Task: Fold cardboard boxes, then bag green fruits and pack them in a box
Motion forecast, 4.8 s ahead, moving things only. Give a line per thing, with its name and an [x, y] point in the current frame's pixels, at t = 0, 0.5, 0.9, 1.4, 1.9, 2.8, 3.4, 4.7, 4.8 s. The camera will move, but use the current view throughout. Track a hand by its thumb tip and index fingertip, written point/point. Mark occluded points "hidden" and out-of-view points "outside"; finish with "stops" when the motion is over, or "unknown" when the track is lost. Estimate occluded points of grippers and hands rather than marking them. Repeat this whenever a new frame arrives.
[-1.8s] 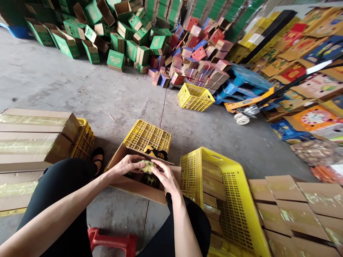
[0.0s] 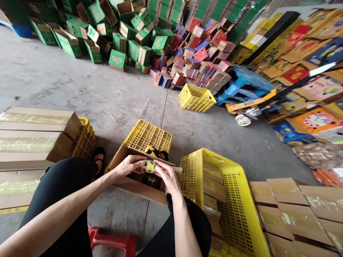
left hand: [147, 162]/[149, 158] [149, 166]/[151, 159] [147, 163]/[145, 167] [148, 166]/[151, 163] [148, 169]/[148, 160] [148, 163]/[148, 167] [148, 174]/[153, 158] [148, 163]/[147, 166] [148, 162]/[146, 166]
right hand: [156, 166]/[153, 159] [160, 163]/[156, 160] [158, 163]/[154, 161] [160, 162]/[155, 160] [159, 163]/[154, 160] [151, 172]/[152, 163] [158, 164]/[156, 167] unknown

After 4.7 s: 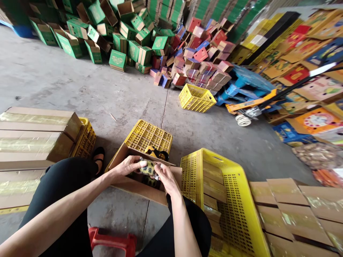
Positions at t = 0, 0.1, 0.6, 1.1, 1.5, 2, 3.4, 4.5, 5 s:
yellow-green spotted fruit in clear plastic bag: [148, 168] [148, 168] [151, 167] [150, 166] [149, 169] [151, 175] [154, 182] stops
green spotted fruit in clear plastic bag: hidden hidden hidden hidden hidden hidden [145, 172] [148, 167] [149, 164]
left hand: [148, 163]/[147, 166] [148, 162]/[146, 166] [148, 172]/[150, 159] [147, 164]/[147, 166] [147, 163]/[145, 170] [137, 164]/[140, 164] [147, 162]/[143, 163] [147, 161]/[148, 160] [147, 161]/[149, 156]

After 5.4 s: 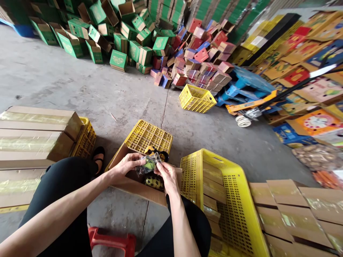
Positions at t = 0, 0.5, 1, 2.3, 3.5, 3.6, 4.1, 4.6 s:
left hand: [146, 161]/[146, 161] [146, 156]/[147, 159] [147, 159]/[148, 159] [146, 161]/[147, 155] [146, 163]/[151, 157] [145, 159]/[151, 157] [147, 164]/[149, 162] [146, 168]/[148, 158]
right hand: [157, 163]/[155, 164] [158, 162]/[156, 166] [160, 161]/[158, 162] [162, 162]/[161, 160] [164, 163]/[162, 162] [165, 163]/[162, 162] [164, 164]/[160, 162] [162, 162]/[158, 157]

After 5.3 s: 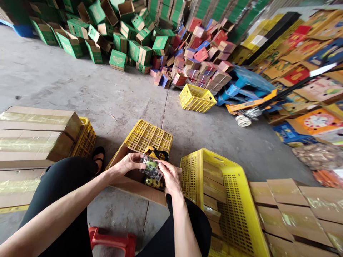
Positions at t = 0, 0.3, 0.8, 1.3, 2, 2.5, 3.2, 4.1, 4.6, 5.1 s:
green spotted fruit in clear plastic bag: [152, 167] [151, 166] [150, 169] [150, 168] [152, 167] [151, 164] [151, 164] [150, 162] [155, 157] [151, 161]
left hand: [146, 166]/[148, 160] [146, 167]/[146, 161] [147, 164]/[149, 162] [147, 160]/[146, 164] [148, 165]/[150, 161] [146, 161]/[150, 158] [146, 161]/[149, 163] [144, 153]/[145, 165] [144, 151]/[144, 167] [145, 158]/[148, 158]

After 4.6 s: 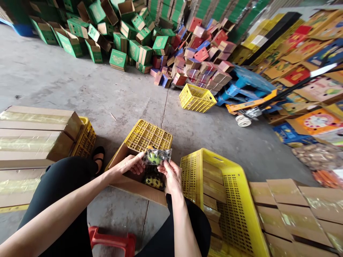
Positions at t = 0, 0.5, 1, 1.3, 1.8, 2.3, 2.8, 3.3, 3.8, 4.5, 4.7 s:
green spotted fruit in clear plastic bag: [155, 157] [151, 161] [150, 161] [150, 161] [153, 161] [152, 160] [151, 164] stops
left hand: [144, 151]/[144, 167] [145, 157]/[148, 158] [145, 156]/[145, 160] [145, 156]/[148, 157] [144, 153]/[149, 149] [147, 161]/[148, 158] [146, 158]/[146, 161] [146, 157]/[146, 162] [146, 158]/[146, 165] [146, 156]/[147, 163] [147, 159]/[149, 161]
right hand: [164, 160]/[162, 161] [159, 163]/[158, 158] [158, 164]/[159, 153] [160, 162]/[159, 156] [164, 161]/[161, 158] [171, 158]/[160, 160] [164, 160]/[163, 175] [161, 162]/[159, 162] [162, 161]/[160, 159] [165, 160]/[161, 157] [165, 160]/[162, 158]

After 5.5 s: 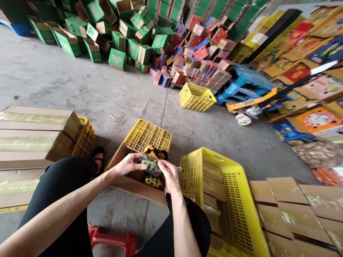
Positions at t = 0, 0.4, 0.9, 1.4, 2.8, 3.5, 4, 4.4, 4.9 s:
green spotted fruit in clear plastic bag: [151, 166] [149, 166] [147, 168] [146, 169] [141, 173] [141, 173] [141, 173] hidden hidden
green dark-blotched fruit in clear plastic bag: hidden hidden hidden hidden hidden hidden hidden [144, 171] [150, 165]
left hand: [148, 167]/[150, 161] [147, 162]/[150, 159] [146, 158]/[147, 159] [145, 156]/[148, 159] [133, 169]/[135, 166] [130, 172]/[135, 162] [129, 174]/[136, 159] [136, 174]/[145, 161] [147, 169]/[150, 156]
right hand: [159, 162]/[156, 161] [158, 163]/[157, 154] [155, 164]/[153, 160] [151, 177]/[148, 159] [149, 169]/[146, 167] [151, 169]/[147, 167] [151, 169]/[148, 167] [151, 168]/[150, 166] [160, 164]/[160, 168]

